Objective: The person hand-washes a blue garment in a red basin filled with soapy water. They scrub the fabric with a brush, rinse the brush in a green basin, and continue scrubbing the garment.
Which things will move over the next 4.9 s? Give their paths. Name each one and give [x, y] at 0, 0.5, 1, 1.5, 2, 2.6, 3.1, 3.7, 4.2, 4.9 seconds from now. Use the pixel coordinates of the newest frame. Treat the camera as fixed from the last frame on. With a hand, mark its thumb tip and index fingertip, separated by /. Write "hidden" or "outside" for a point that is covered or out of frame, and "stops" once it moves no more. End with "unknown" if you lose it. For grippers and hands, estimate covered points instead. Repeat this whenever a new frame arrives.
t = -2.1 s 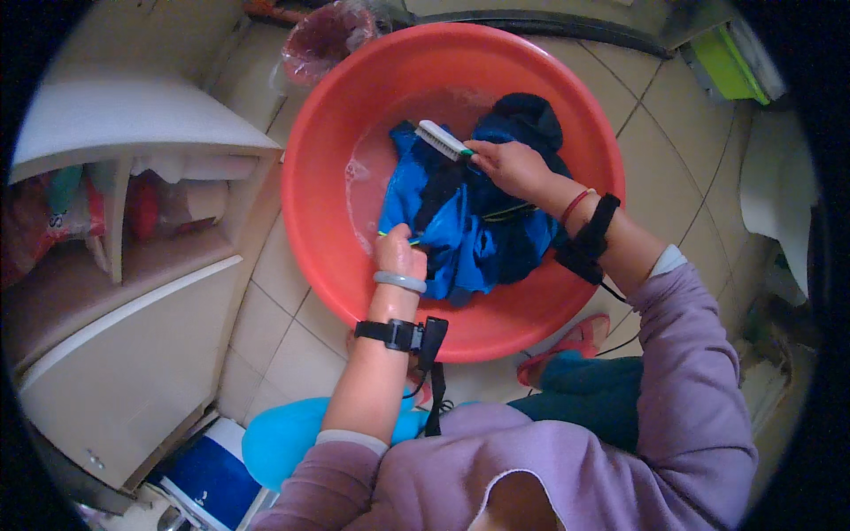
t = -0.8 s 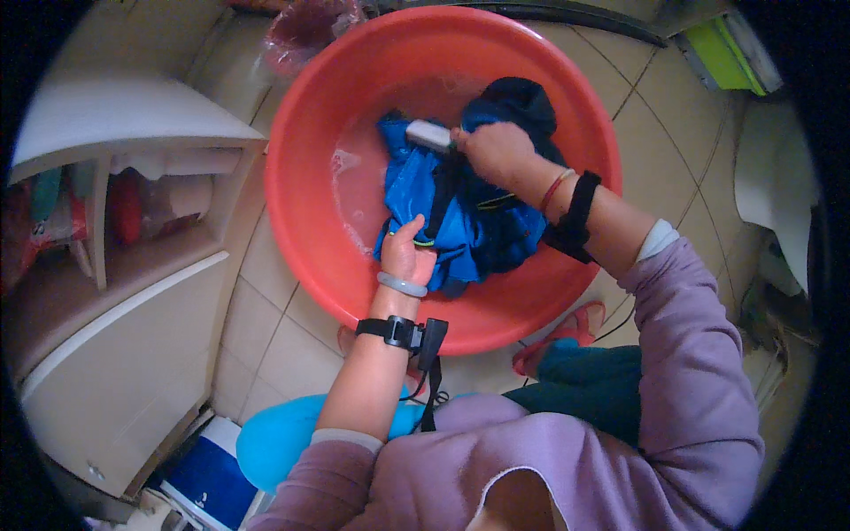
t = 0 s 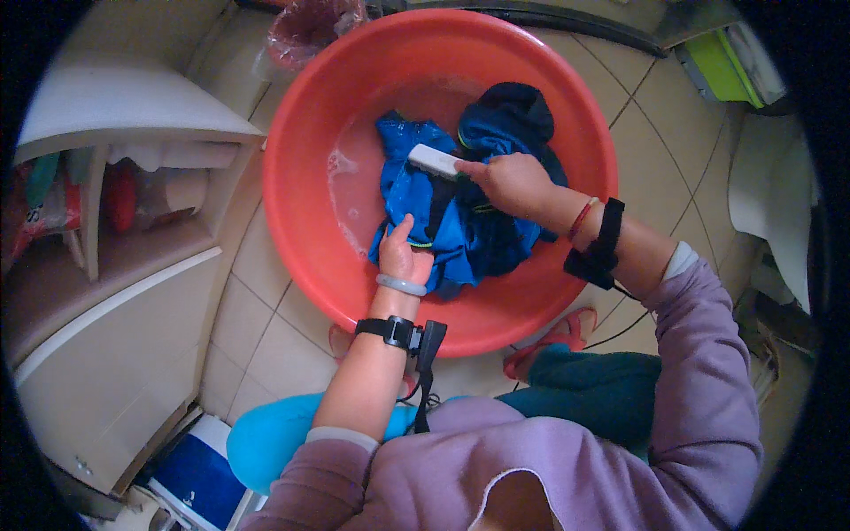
white scrub brush with green handle: [442, 163] [429, 208] [429, 204] [476, 140] [493, 135] [487, 109] [509, 127] [519, 156] [527, 146] [543, 125]
blue garment with neon trim: [465, 199] [473, 191] [477, 185] [436, 212] [455, 202] [451, 208] [472, 220] [471, 235] [457, 229] [473, 180]
left hand: [409, 213]/[412, 195] [417, 222]/[414, 199] [421, 223]/[419, 197] [308, 177]/[301, 163] [425, 193]/[404, 153] [410, 198]/[370, 161] [426, 192]/[438, 158] [394, 254]/[434, 241] [381, 223]/[400, 191] [356, 172]/[393, 154]
right hand: [477, 194]/[460, 182] [474, 218]/[454, 210] [477, 213]/[454, 200] [509, 165]/[499, 144] [531, 163]/[526, 152] [490, 153]/[501, 137] [527, 162]/[529, 154] [561, 189]/[555, 172] [496, 202]/[476, 176] [561, 196]/[552, 155]

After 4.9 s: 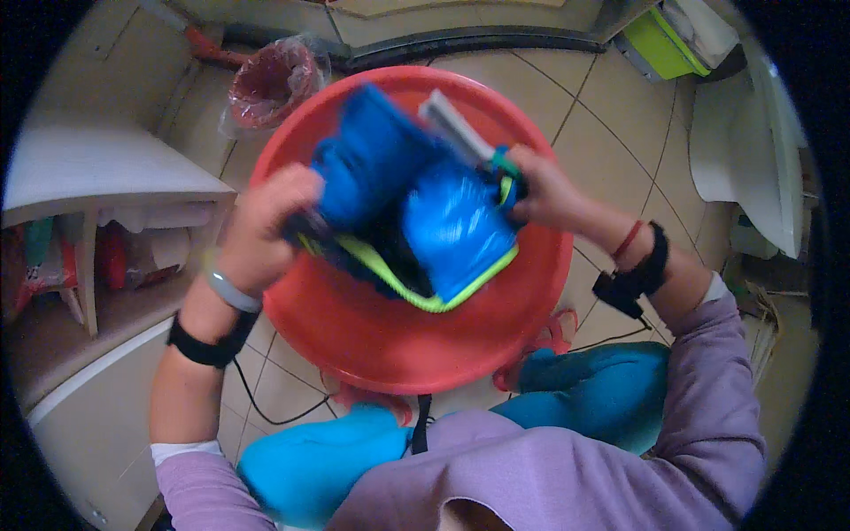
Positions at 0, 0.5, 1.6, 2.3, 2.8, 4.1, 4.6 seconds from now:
white scrub brush with green handle: [474, 142] [417, 165] [432, 245] [423, 238] [450, 234] hidden hidden
blue garment with neon trim: [409, 206] [409, 254] [406, 225] [407, 232] [400, 227] stops
left hand: [307, 217]/[331, 197] [355, 273]/[347, 235] [393, 301]/[373, 237] [403, 291]/[393, 269] [430, 419]/[432, 384] outside unknown
right hand: [504, 204]/[487, 168] [446, 208]/[448, 176] [482, 266]/[448, 233] [468, 270]/[454, 244] [503, 287]/[505, 272] unknown

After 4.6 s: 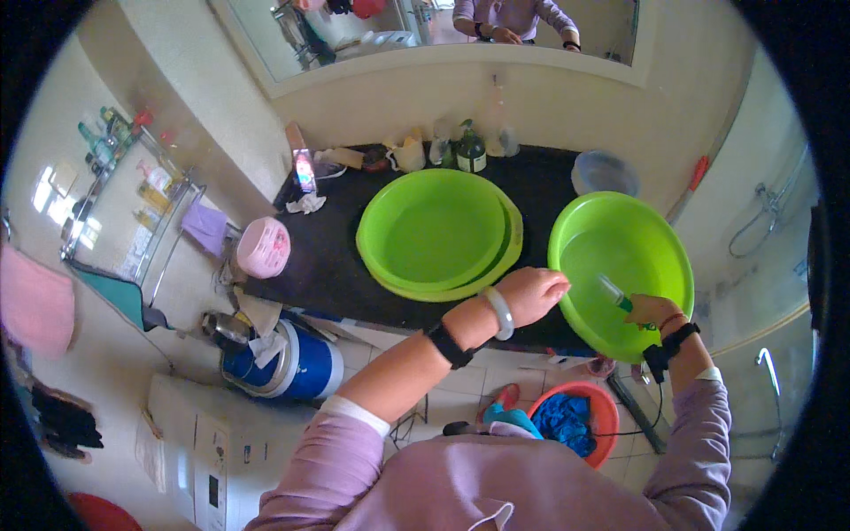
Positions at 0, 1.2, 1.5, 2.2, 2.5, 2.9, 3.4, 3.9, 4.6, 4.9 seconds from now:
white scrub brush with green handle: [618, 296] [617, 311] [608, 286] [608, 267] [612, 285] [609, 301] [629, 304] [608, 308] [627, 295] [620, 299]
left hand: [565, 288]/[562, 289] [623, 254]/[623, 276] [607, 242]/[612, 261] [609, 250]/[603, 251] [604, 261]/[599, 263] [606, 274]/[608, 281] [615, 252]/[614, 266] [600, 290]/[595, 294] [614, 275]/[619, 277] [604, 284]/[610, 281]
right hand: [626, 323]/[633, 314] [607, 280]/[610, 277] [603, 267]/[604, 269] [611, 283]/[616, 293] [619, 278]/[621, 297] [605, 284]/[603, 286] [611, 264]/[614, 260] [613, 295]/[613, 293] [638, 315]/[638, 301] [638, 319]/[640, 315]

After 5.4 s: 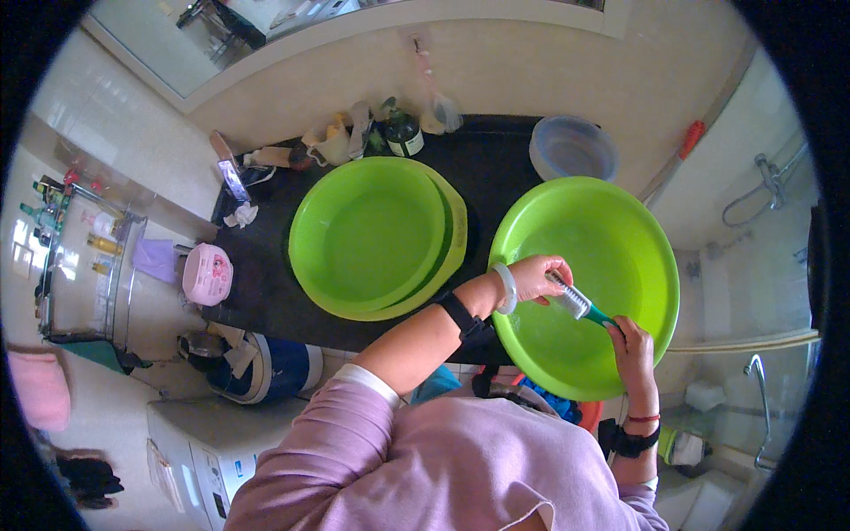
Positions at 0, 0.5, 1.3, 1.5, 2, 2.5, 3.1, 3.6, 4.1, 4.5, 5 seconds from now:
right hand: [612, 329]/[615, 326] [612, 329]/[619, 321] [618, 328]/[622, 319] [619, 326]/[623, 318] [615, 329]/[619, 320] [618, 328]/[622, 317] [628, 322]/[628, 314] stops

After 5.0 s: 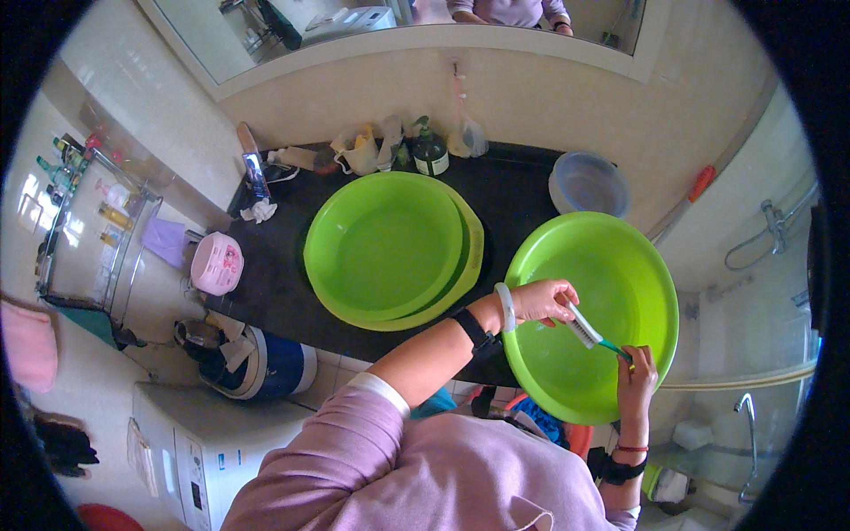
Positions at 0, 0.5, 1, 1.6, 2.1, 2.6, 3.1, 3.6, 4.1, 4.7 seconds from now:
white scrub brush with green handle: [595, 337] [596, 337] [586, 332] [576, 322] [574, 316] [579, 317] [590, 325] [588, 326] [588, 327] [597, 333]
left hand: [573, 317]/[576, 307] [573, 317]/[576, 306] [562, 315]/[568, 304] [545, 300]/[555, 288] [546, 290]/[552, 281] [549, 281]/[554, 281] [563, 285]/[564, 295] [562, 291]/[564, 293] [564, 298]/[567, 293] [578, 310]/[579, 307]
right hand: [624, 358]/[626, 351] [623, 359]/[626, 352] [616, 358]/[621, 352] [603, 348]/[612, 341] [603, 341]/[610, 335] [606, 350]/[610, 348] [623, 350]/[622, 350] [609, 357]/[617, 347] stops

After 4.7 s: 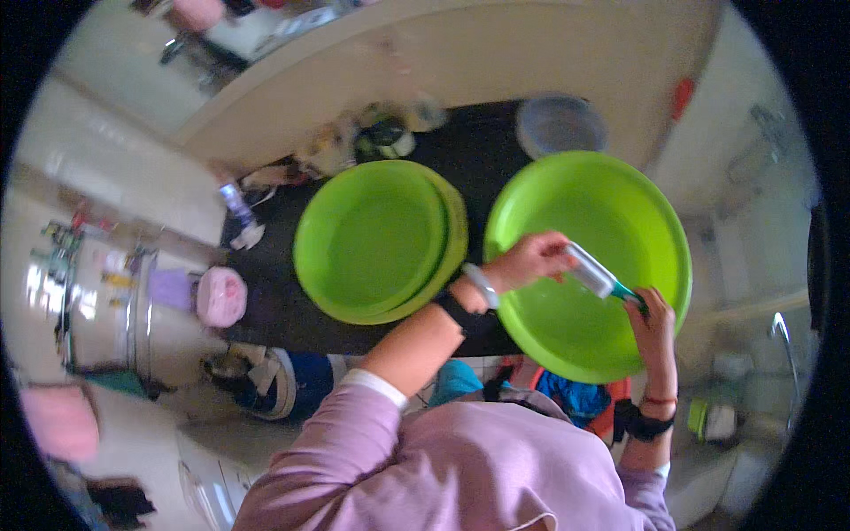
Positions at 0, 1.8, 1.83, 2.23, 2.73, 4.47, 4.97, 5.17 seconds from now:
white scrub brush with green handle: [604, 281] [643, 257] [642, 254] [624, 265] [618, 268] [627, 281] [467, 360] [482, 349]
left hand: [574, 260]/[576, 256] [572, 272]/[573, 259] [573, 272]/[573, 261] [576, 274]/[578, 265] [574, 271]/[576, 257] [498, 299]/[502, 297] [405, 346]/[410, 342] [375, 345]/[380, 343]
right hand: [630, 303]/[635, 295] [663, 290]/[662, 277] [662, 290]/[660, 277] [657, 288]/[657, 274] [650, 295]/[649, 285] [641, 326]/[635, 323] [498, 392]/[493, 386] [498, 382]/[497, 374]

